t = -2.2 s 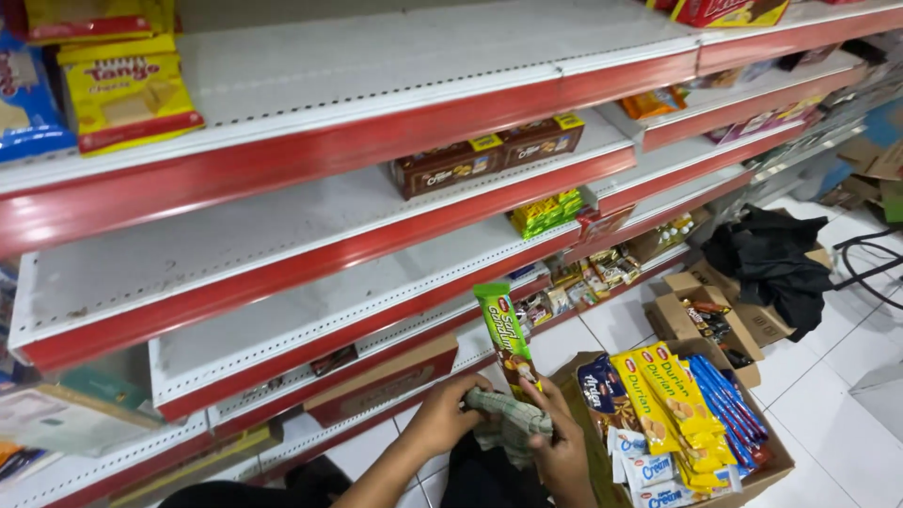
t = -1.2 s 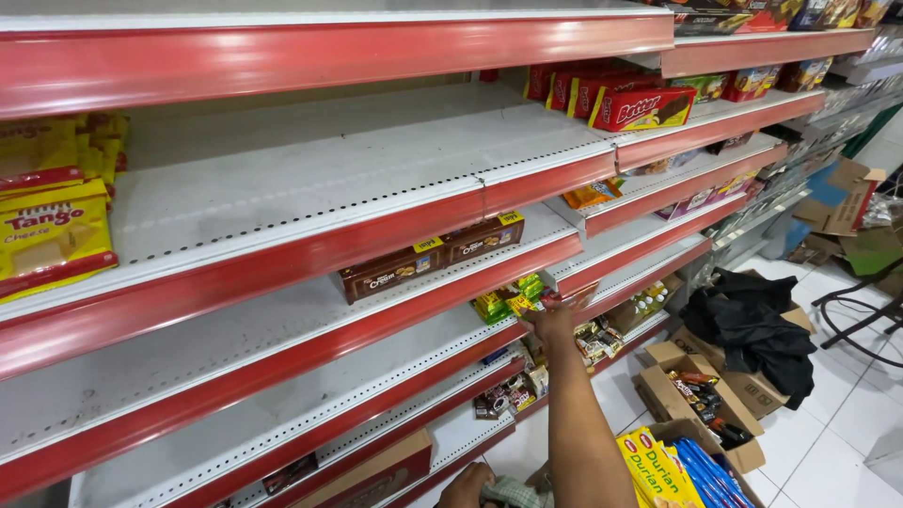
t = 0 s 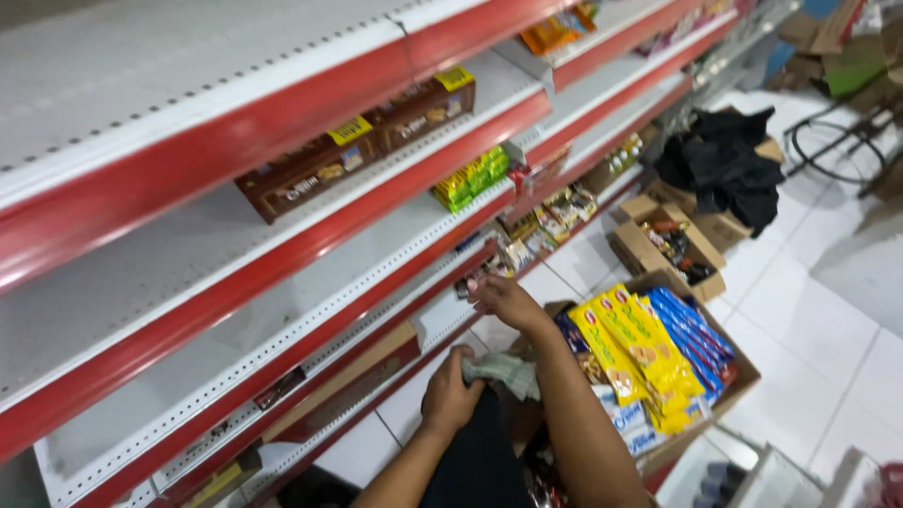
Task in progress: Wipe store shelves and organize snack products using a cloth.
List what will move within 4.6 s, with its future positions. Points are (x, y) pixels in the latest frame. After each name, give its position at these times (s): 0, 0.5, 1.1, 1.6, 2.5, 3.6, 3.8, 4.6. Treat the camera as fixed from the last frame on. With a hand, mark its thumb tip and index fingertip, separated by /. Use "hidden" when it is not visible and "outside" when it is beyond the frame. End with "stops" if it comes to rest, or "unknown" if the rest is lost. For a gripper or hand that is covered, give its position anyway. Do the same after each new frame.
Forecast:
green checked cloth: (502, 374) (525, 420) (634, 373) (634, 375) outside (401, 507) (381, 454) outside
yellow Durian biscuit pack: (634, 325) (634, 325) (634, 325) (635, 315) (358, 415) (323, 488) outside (301, 450)
left hand: (482, 383)/(470, 357) (516, 416)/(515, 384) (550, 407)/(547, 405) (546, 404)/(543, 401) (356, 411)/(341, 377) (291, 468)/(301, 434) (320, 471)/(349, 439) (274, 455)/(272, 438)
right hand: (481, 279)/(479, 291) (524, 425)/(524, 414) (628, 354)/(658, 337) (638, 365)/(662, 356) (442, 483)/(416, 494) (419, 502)/(398, 482) (387, 465)/(373, 419) outside

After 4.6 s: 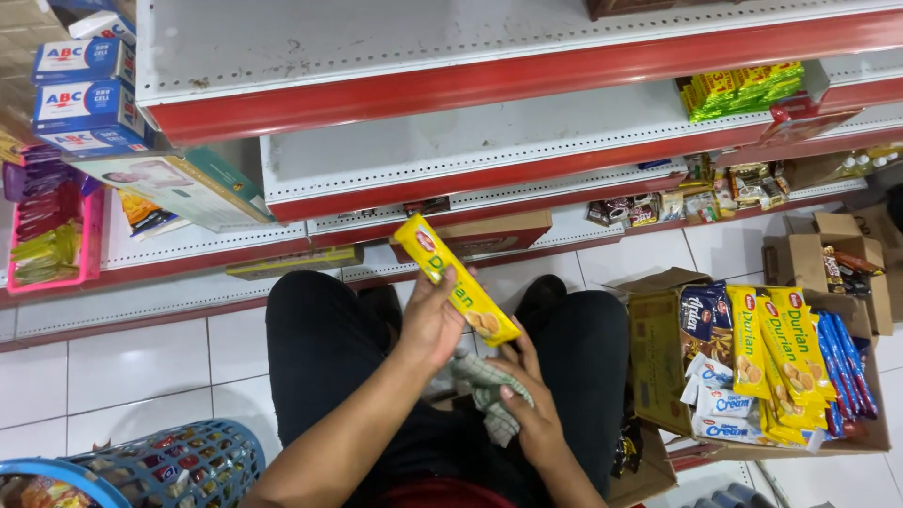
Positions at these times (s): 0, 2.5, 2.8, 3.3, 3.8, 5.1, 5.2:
green checked cloth: (490, 394) (529, 384) (545, 370) (595, 335) (616, 292) (598, 298) (598, 298)
yellow Durian biscuit pack: (454, 279) (515, 295) (537, 276) (612, 237) (647, 211) (654, 111) (656, 108)
left hand: (443, 270)/(442, 256) (528, 306)/(531, 303) (549, 293)/(550, 288) (624, 263)/(624, 256) (647, 247)/(634, 221) (606, 277)/(600, 274) (606, 279)/(601, 273)
right hand: (504, 389)/(483, 363) outside (868, 399)/(891, 405) (713, 325)/(723, 310) (656, 271)/(660, 254) (604, 124)/(648, 109) (604, 122)/(649, 108)

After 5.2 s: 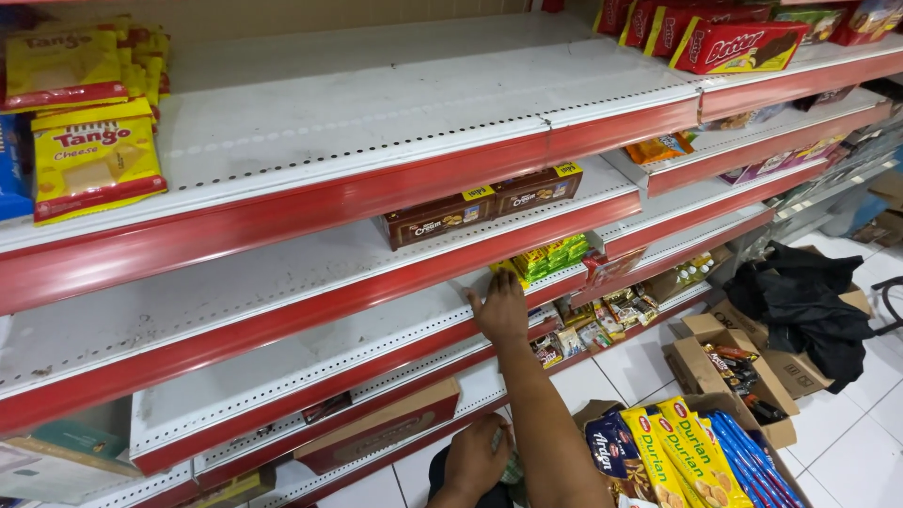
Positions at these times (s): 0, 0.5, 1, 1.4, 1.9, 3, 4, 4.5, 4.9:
green checked cloth: (508, 454) (505, 457) (533, 471) (555, 483) outside outside outside outside outside
yellow Durian biscuit pack: (653, 454) (653, 454) (653, 454) (653, 454) (673, 472) outside outside outside (323, 500)
left hand: (509, 431)/(504, 426) (508, 433)/(503, 427) (526, 424)/(518, 426) (554, 437)/(543, 438) (562, 489)/(541, 475) (276, 494)/(276, 482) outside/(363, 488) outside/(398, 495) (307, 490)/(311, 472)
right hand: (468, 289)/(500, 271) (464, 284)/(498, 267) (526, 330)/(543, 314) (691, 482)/(722, 482) outside outside outside outside outside

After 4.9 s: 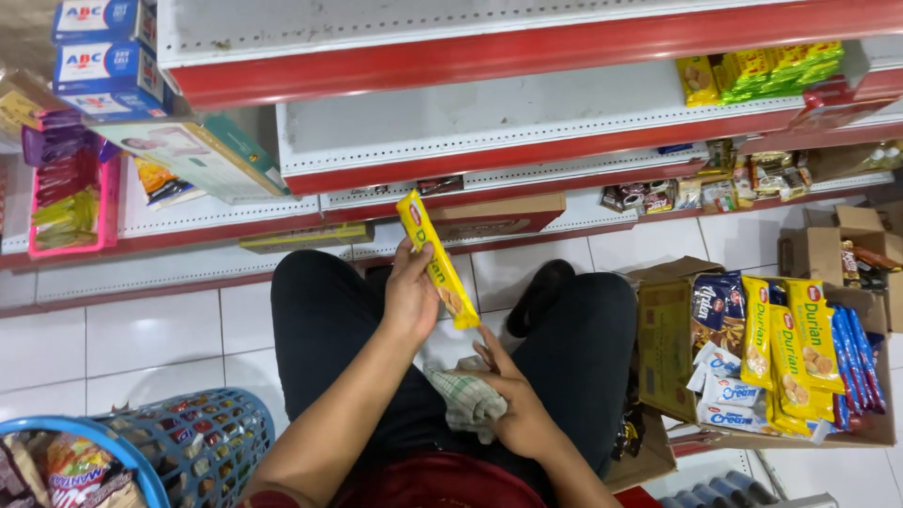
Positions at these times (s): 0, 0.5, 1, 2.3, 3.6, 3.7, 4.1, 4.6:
green checked cloth: (467, 399) (523, 344) (531, 305) (602, 264) (607, 271) (614, 267) (610, 274) (657, 302)
yellow Durian biscuit pack: (437, 261) (526, 271) (582, 252) (679, 113) (694, 97) (697, 78) stops
yellow Durian biscuit pack: (787, 360) (787, 360) (787, 360) (787, 360) (787, 360) (787, 360) (787, 360) (792, 322)
left hand: (425, 249)/(427, 237) (512, 304)/(507, 254) (522, 307)/(541, 287) (577, 260)/(589, 249) (590, 267)/(608, 258) (594, 268)/(612, 256) (619, 273)/(623, 255) (649, 286)/(663, 262)
right hand: (473, 412)/(452, 371) (524, 353)/(522, 320) (575, 320)/(569, 294) (675, 129)/(671, 123) (694, 108)/(668, 128) (697, 121)/(673, 142) (623, 257)/(609, 260) (758, 324)/(773, 333)

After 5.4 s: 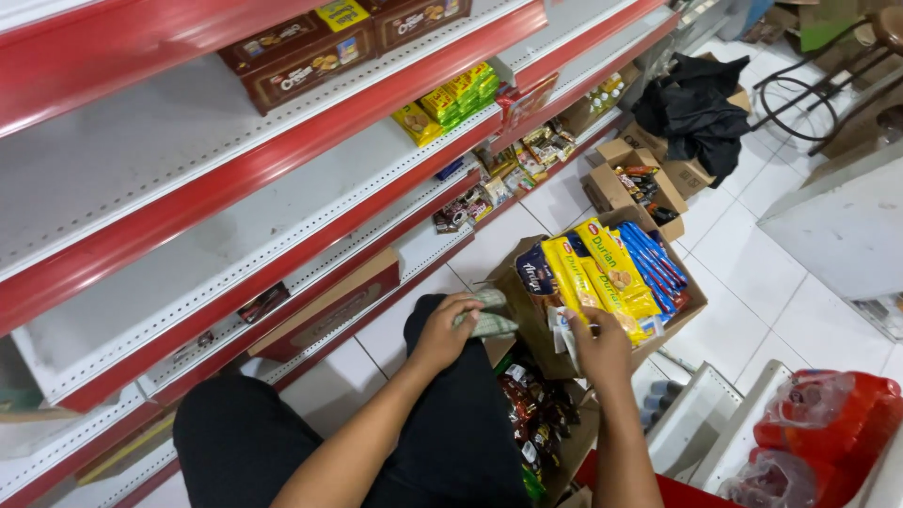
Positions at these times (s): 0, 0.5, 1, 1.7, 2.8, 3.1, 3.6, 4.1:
green checked cloth: (488, 313) (390, 356) (383, 388) (327, 441) (340, 465) (358, 442) (386, 394) (433, 293)
yellow Durian biscuit pack: (569, 286) (300, 401) (279, 446) (283, 420) (242, 412) (226, 399) (311, 340) (431, 203)
left hand: (476, 313)/(483, 308) (342, 361)/(353, 332) (323, 405)/(334, 379) (273, 384)/(333, 364) (259, 380)/(305, 363) (255, 383)/(263, 357) (367, 402)/(372, 370) (406, 314)/(413, 289)
right hand: (566, 315)/(582, 312) (406, 357)/(418, 314) (376, 377)/(374, 359) (362, 461)/(311, 448) (366, 479)/(330, 473) (368, 451)/(340, 434) (393, 398)/(383, 364) (466, 243)/(465, 227)

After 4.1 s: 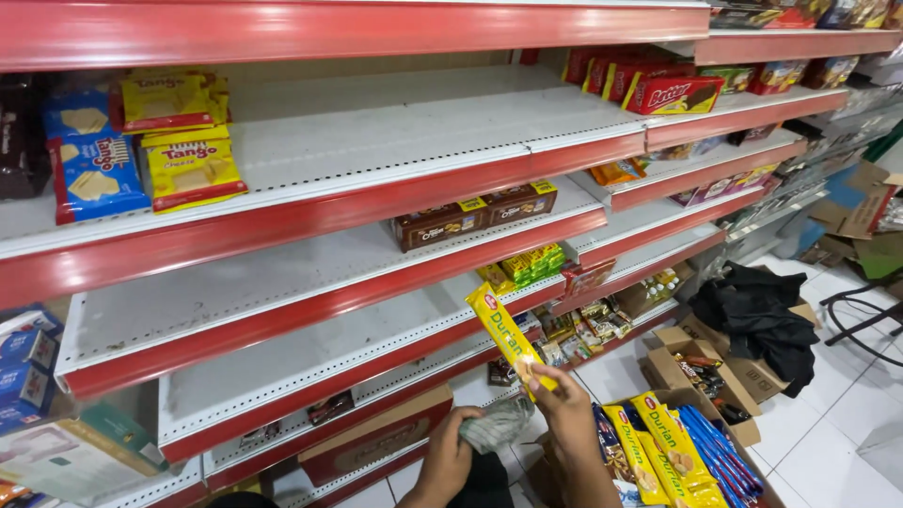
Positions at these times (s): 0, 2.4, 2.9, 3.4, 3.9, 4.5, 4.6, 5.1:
green checked cloth: (495, 423) hidden hidden hidden (553, 449) outside outside outside
yellow Durian biscuit pack: (509, 339) (475, 286) (472, 288) (474, 289) (484, 286) stops
yellow Durian biscuit pack: (634, 452) (634, 452) (634, 452) (634, 452) (634, 452) (656, 462) (654, 459) (458, 474)
left hand: (466, 440)/(478, 416) (499, 470)/(514, 466) (516, 456)/(522, 445) (517, 470)/(517, 446) (534, 452)/(530, 428) (537, 491)/(552, 492) (521, 483)/(539, 485) (431, 484)/(451, 480)
right hand: (530, 382)/(531, 368) (444, 314)/(462, 297) (440, 319)/(468, 291) (446, 324)/(477, 295) (652, 481)/(675, 477) (647, 490)/(678, 489) (646, 489)/(673, 491) outside/(496, 507)

